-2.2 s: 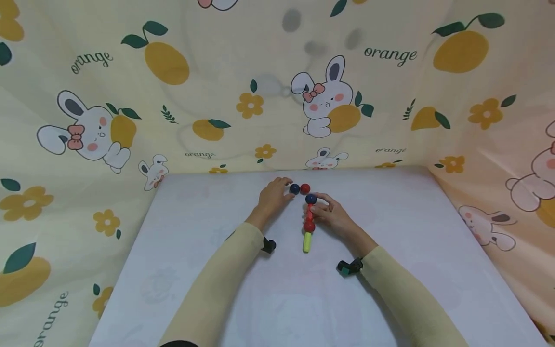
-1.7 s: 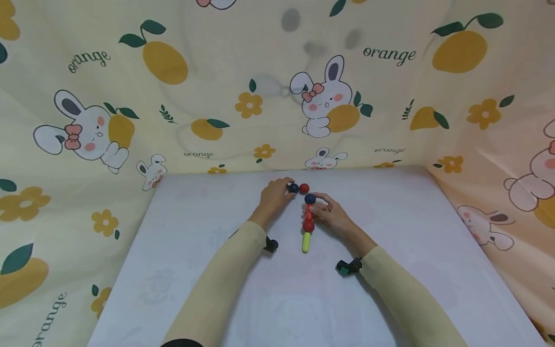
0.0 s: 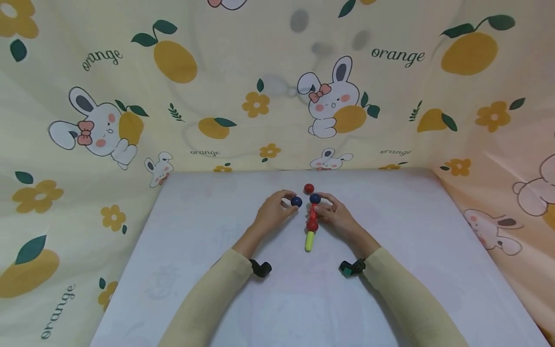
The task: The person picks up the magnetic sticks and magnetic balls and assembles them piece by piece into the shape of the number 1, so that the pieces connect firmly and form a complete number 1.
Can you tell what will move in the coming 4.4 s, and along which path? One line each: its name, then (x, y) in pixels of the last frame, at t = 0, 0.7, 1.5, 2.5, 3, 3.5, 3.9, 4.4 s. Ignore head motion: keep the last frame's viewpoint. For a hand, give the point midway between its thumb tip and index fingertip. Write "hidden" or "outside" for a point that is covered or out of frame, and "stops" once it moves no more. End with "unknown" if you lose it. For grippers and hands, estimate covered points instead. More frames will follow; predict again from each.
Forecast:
blue magnetic ball: (297, 201) (294, 221) (293, 238) (297, 247) (299, 247) stops
left hand: (302, 202) (299, 222) (299, 239) (302, 248) (304, 247) stops

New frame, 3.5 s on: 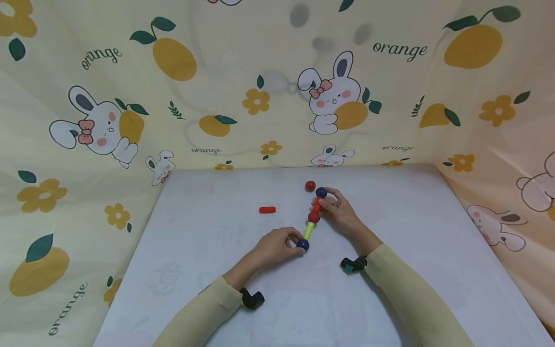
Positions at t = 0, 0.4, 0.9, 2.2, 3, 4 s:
red magnetic stick: (267, 209) (267, 209) (267, 209) (267, 209) (268, 210) (277, 217)
left hand: (309, 246) (308, 246) (309, 246) (297, 234) (274, 209) (285, 219)

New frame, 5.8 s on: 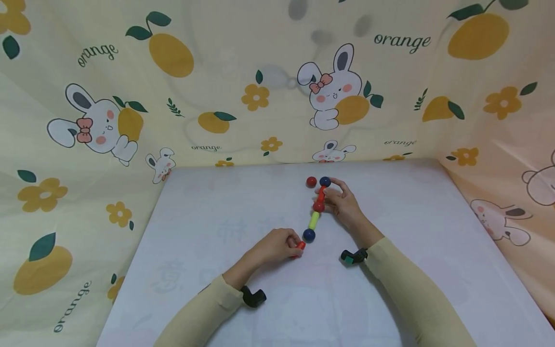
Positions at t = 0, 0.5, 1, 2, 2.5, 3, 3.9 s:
red magnetic stick: (300, 248) (302, 247) (302, 246) (304, 243) (303, 239) stops
left hand: (306, 250) (308, 249) (309, 248) (310, 244) (310, 240) stops

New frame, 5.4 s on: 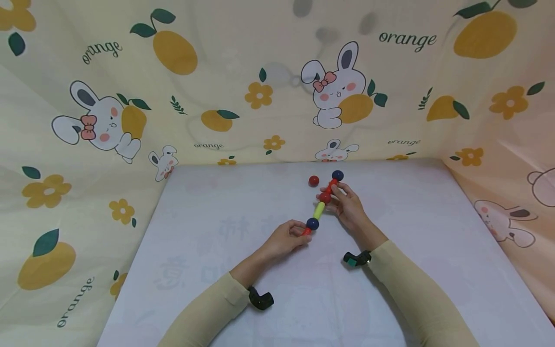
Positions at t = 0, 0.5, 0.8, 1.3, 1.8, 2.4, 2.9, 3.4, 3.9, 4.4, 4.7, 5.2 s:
red magnetic stick: (307, 234) (310, 239) (310, 240) (313, 242) (314, 242) (316, 244) (316, 245) (318, 246) (317, 246) (317, 246) stops
red magnetic ball: (314, 180) (314, 180) (314, 180) (314, 180) (314, 180) (314, 180) (314, 180) (314, 181) (311, 181) (311, 186) (306, 189) (302, 201)
left hand: (314, 233) (314, 236) (315, 237) (318, 238) (314, 229) (307, 194) (316, 182) (321, 182) (318, 183) (317, 185) (314, 190) (309, 202)

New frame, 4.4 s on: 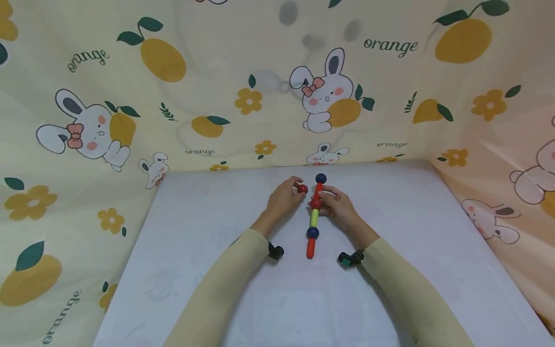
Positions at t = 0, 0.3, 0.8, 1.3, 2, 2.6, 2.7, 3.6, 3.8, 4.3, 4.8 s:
red magnetic ball: (303, 189) (298, 192) (295, 205) (296, 222) (297, 237) (298, 249) (299, 251) (304, 256) stops
left hand: (308, 188) (306, 193) (302, 206) (303, 223) (304, 239) (306, 250) (306, 252) (310, 258) stops

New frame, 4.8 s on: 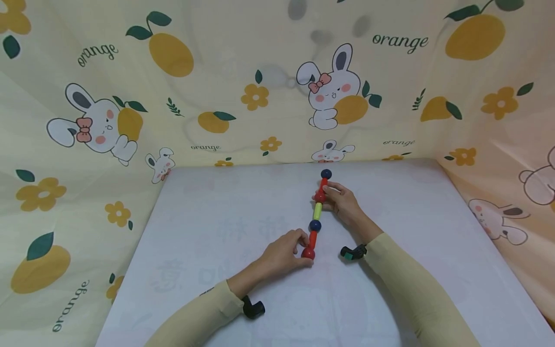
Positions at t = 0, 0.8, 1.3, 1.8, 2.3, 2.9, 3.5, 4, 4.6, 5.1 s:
chain of magnetic balls with red and yellow sticks: (321, 197) (320, 197) (321, 196) (321, 196) (315, 196) (308, 197) (300, 199) stops
blue magnetic ball: (315, 226) (315, 225) (316, 225) (316, 224) (311, 225) (305, 226) stops
red magnetic stick: (312, 240) (312, 240) (312, 241) (311, 240) (308, 241) (304, 241) stops
right hand: (327, 185) (327, 185) (329, 184) (328, 184) (323, 184) (315, 185) (306, 187) (306, 190) (305, 188) (304, 198)

